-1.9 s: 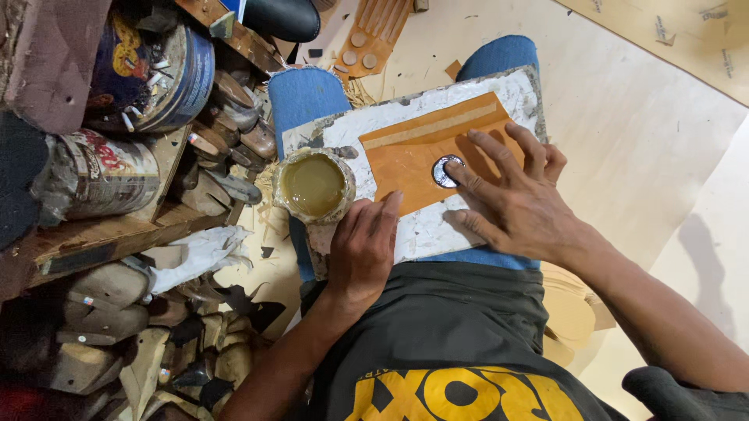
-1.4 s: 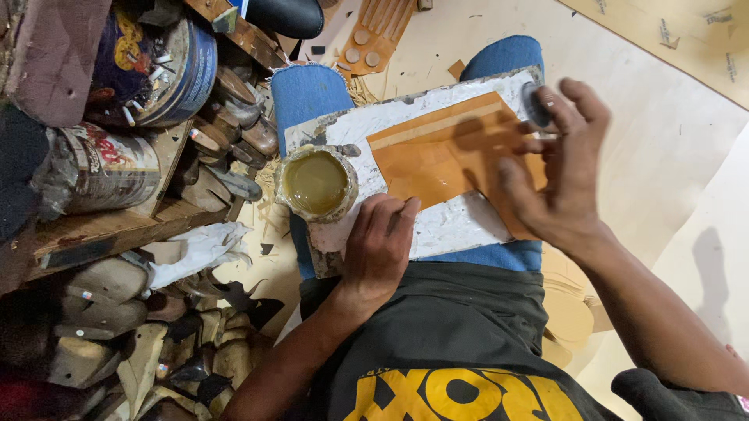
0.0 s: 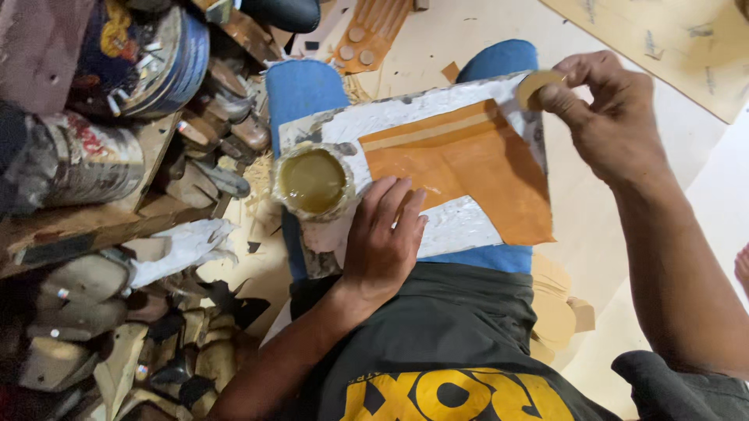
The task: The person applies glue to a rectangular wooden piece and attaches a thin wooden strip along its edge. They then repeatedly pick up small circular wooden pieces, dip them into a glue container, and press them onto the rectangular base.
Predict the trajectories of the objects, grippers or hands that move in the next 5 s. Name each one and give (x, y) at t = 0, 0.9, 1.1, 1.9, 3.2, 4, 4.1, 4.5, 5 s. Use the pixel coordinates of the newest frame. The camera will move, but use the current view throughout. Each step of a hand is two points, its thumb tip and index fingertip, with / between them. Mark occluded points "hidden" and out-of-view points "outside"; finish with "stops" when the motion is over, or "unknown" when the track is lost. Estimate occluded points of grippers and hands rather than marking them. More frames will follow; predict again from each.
round tan disc with dark backing: (540, 91) (494, 143) (494, 142) (494, 141) (504, 138) (501, 138) stops
left hand: (421, 214)/(419, 192) (470, 192)/(470, 152) (471, 198)/(471, 154) (480, 207)/(477, 158) (496, 193)/(488, 139) (473, 157)/(478, 120) (477, 150)/(492, 111) (473, 144)/(486, 106) (469, 145)/(484, 104)
right hand: (540, 89)/(548, 90) (494, 146)/(510, 146) (495, 146)/(512, 148) (495, 143)/(513, 148) (532, 127)/(565, 107) (508, 162)/(525, 115) (516, 166)/(527, 121) (512, 155)/(511, 113) (522, 151)/(513, 112)

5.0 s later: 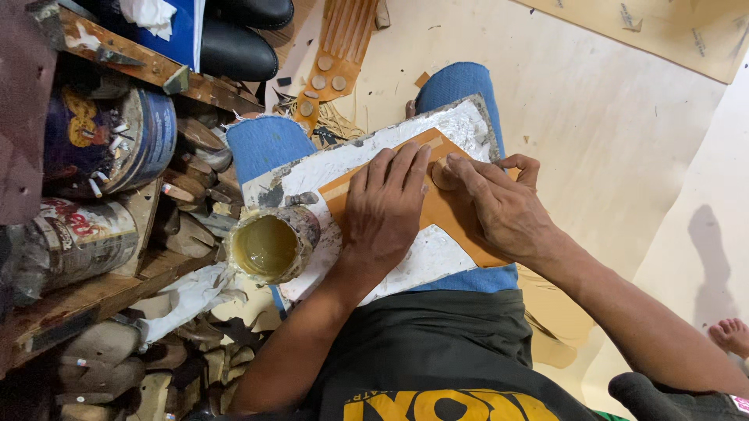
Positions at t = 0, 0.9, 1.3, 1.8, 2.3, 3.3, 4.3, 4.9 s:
left hand: (424, 182)/(427, 145) (452, 229)/(462, 184) (460, 229)/(465, 186) (437, 247)/(427, 200) (370, 304)/(362, 293) outside outside (48, 413)/outside
right hand: (472, 185)/(453, 153) (492, 181)/(495, 137) (479, 200)/(487, 157) (472, 200)/(487, 145) (455, 210)/(507, 134) (403, 230)/(384, 171) (272, 331)/(248, 257) (286, 311)/(307, 267)

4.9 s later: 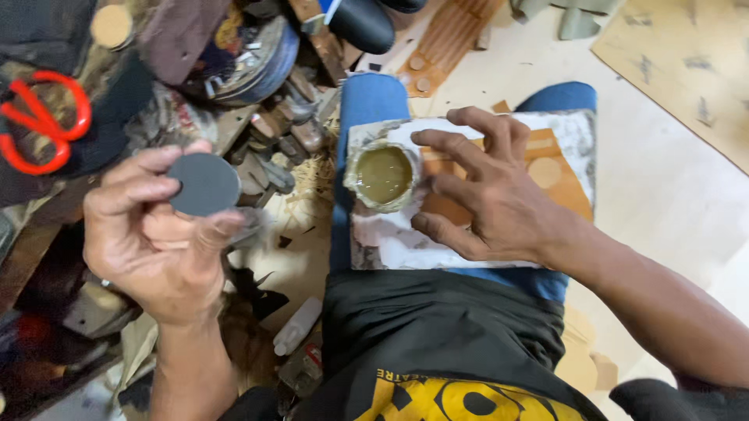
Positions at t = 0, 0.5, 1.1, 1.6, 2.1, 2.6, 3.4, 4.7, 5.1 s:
round tan disc with dark backing: (204, 184) (531, 205) (506, 195) (504, 191) (502, 191) (503, 191) (512, 189) (499, 184) (503, 183)
left hand: (233, 218)/(168, 186) (533, 235)/(522, 218) (482, 240)/(481, 217) (468, 234)/(457, 225) (468, 233)/(456, 225) (470, 230)/(459, 224) (470, 234)/(465, 218) (494, 235)/(499, 195) (492, 238)/(497, 194)
right hand: (414, 223)/(435, 195) (599, 234)/(593, 186) (501, 244)/(500, 195) (491, 232)/(483, 186) (512, 238)/(494, 202) (494, 219)/(491, 179) (505, 240)/(509, 188) (500, 186)/(520, 194) (551, 159)/(565, 154)

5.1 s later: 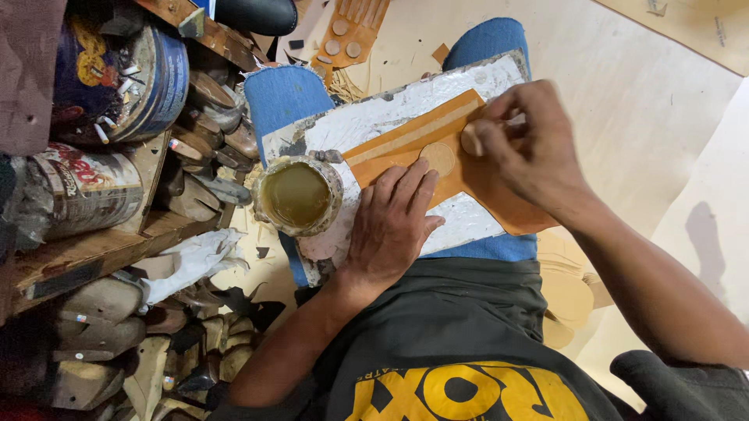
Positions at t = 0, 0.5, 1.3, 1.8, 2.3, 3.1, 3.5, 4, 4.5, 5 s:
left hand: (443, 218)/(434, 174) (446, 215)/(437, 170) (448, 215)/(440, 165) (447, 216)/(442, 166) (450, 223)/(436, 169) (392, 219)/(380, 184) (385, 228)/(390, 218) (375, 269)/(366, 258) outside outside
right hand: (480, 122)/(493, 113) (513, 156)/(509, 115) (514, 150)/(511, 111) (514, 155)/(505, 112) (456, 172)/(440, 137) (462, 164)/(465, 119) (452, 175)/(431, 122) (465, 144)/(470, 95) (467, 149)/(478, 92) (348, 281)/(301, 208)

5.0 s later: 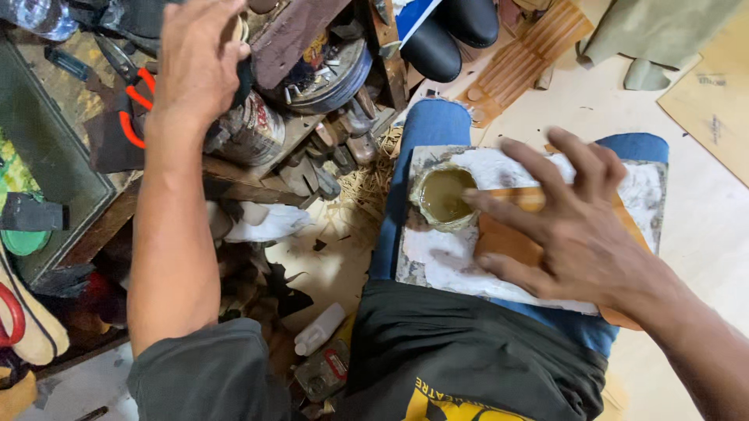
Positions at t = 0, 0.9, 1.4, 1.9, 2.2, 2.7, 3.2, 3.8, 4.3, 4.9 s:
round tan disc with dark backing: (240, 28) (330, 146) (530, 257) (525, 254) (522, 255) (521, 255) (522, 254) (523, 253) (518, 255) (515, 255)
left hand: (242, 46)/outside (344, 171)/(313, 150) (526, 280)/(527, 268) (498, 276)/(499, 263) (492, 271)/(493, 242) (492, 267)/(491, 234) (485, 271)/(488, 258) (469, 275)/(470, 266) (468, 285)/(464, 271) (471, 288)/(467, 270)
right hand: (483, 267)/(465, 198) (478, 244)/(487, 227) (585, 287)/(578, 251) (520, 296)/(525, 249) (516, 287)/(521, 243) (536, 298)/(525, 263) (516, 291)/(517, 244) (528, 291)/(533, 244) (524, 276)/(529, 244) (520, 277)/(521, 242)

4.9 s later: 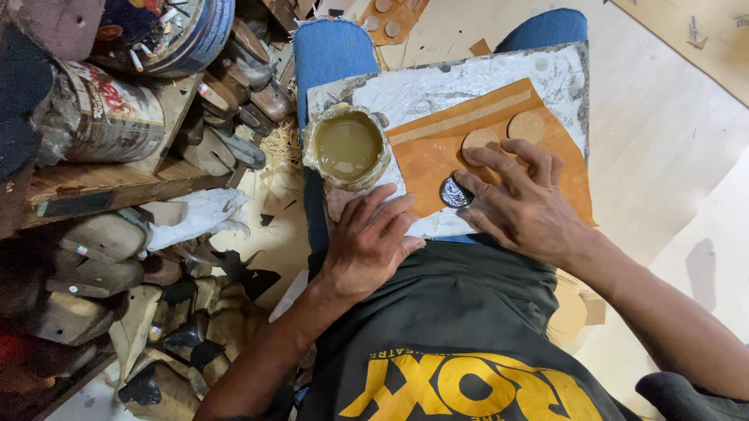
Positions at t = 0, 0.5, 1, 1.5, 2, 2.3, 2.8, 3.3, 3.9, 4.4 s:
round tan disc with dark backing: (456, 191) (451, 171) (444, 159) (432, 168) (428, 170) (430, 168) (431, 166) (434, 165) (434, 165) (440, 161)
left hand: (419, 236)/(410, 221) (430, 238)/(420, 214) (432, 244)/(420, 215) (428, 245)/(418, 215) (436, 248)/(419, 214) (436, 248)/(417, 212) (435, 252)/(416, 216) (429, 249)/(410, 218) (436, 243)/(417, 212) (473, 234)/(456, 170)
right hand: (465, 214)/(458, 176) (468, 166)/(470, 161) (450, 150)/(470, 154) (430, 162)/(450, 160) (428, 157)/(452, 161) (488, 119)/(510, 110) (450, 192)/(441, 149) (464, 176)/(455, 104) (518, 157)/(517, 95) (508, 167)/(505, 117)

